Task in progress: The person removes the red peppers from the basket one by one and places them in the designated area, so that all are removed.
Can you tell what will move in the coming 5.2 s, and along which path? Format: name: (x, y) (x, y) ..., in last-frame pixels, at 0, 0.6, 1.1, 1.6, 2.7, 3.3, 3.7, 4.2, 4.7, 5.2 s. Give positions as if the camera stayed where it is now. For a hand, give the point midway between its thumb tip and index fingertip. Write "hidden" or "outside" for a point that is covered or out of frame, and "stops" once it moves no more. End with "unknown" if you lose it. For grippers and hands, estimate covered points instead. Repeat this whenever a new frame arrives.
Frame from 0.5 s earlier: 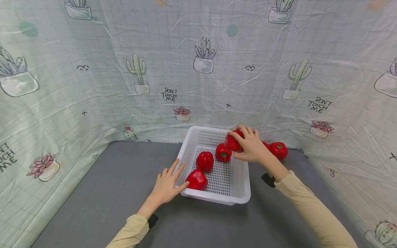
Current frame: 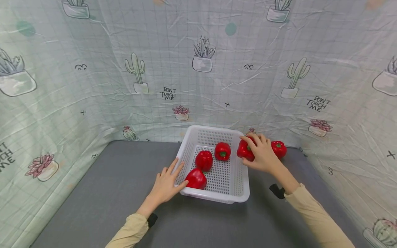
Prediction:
red bell pepper: (246, 149) (261, 156) (267, 164) stops
right hand: (241, 149) (260, 155) (264, 161) (264, 163) (260, 163) (260, 163) (259, 163) (259, 164) (259, 158) (252, 143)

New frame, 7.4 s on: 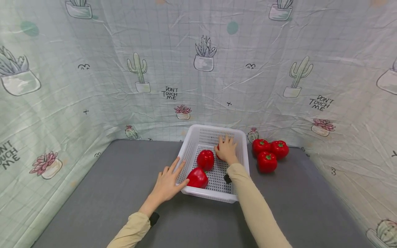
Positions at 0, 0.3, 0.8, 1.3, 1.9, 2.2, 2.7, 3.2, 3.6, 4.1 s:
red bell pepper: (219, 149) (221, 148) (221, 149) (221, 149) (220, 148) (219, 144) (218, 132) (218, 126) (223, 125) (236, 131)
right hand: (217, 142) (217, 146) (217, 150) (217, 151) (217, 149) (216, 144) (213, 133) (213, 127) (219, 127) (233, 132)

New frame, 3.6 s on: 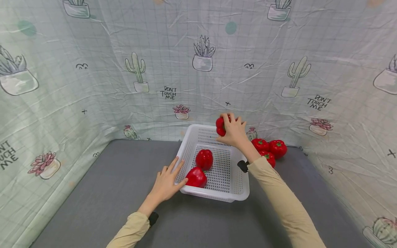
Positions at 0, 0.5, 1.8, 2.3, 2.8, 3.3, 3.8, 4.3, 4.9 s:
red bell pepper: (222, 125) (235, 131) (266, 159) (278, 165) (285, 165) (288, 165) (284, 163) stops
right hand: (218, 126) (232, 131) (263, 160) (275, 165) (285, 166) (287, 165) (284, 161) (281, 162) (279, 165)

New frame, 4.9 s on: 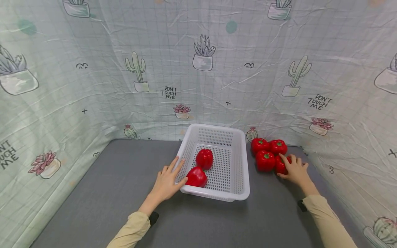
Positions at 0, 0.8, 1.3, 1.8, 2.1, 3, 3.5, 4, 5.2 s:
right hand: (279, 164) (278, 163) (279, 161) (270, 150) (263, 140) (213, 129) (202, 136) (197, 145) (200, 160)

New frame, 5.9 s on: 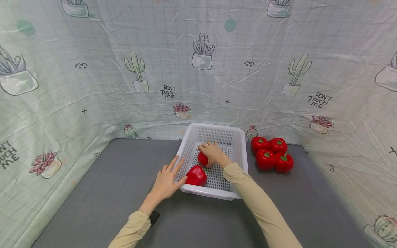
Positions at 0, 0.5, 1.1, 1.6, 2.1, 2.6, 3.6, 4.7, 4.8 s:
red bell pepper: (203, 158) (206, 156) (206, 151) (204, 148) (207, 149) (219, 154) (246, 164) (265, 171) (266, 172)
right hand: (201, 158) (203, 156) (203, 151) (201, 149) (203, 150) (216, 155) (243, 165) (264, 170) (265, 171)

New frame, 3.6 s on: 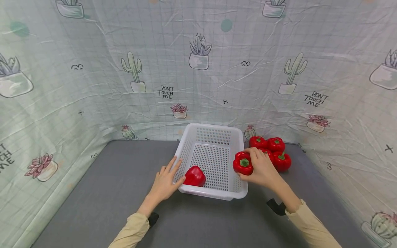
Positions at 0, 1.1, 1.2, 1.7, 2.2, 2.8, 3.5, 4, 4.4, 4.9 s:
red bell pepper: (243, 163) (262, 169) (263, 170) (266, 174) stops
right hand: (241, 164) (262, 169) (262, 170) (264, 174) (263, 175) (264, 176) (264, 176) (256, 168) (245, 155) (222, 138)

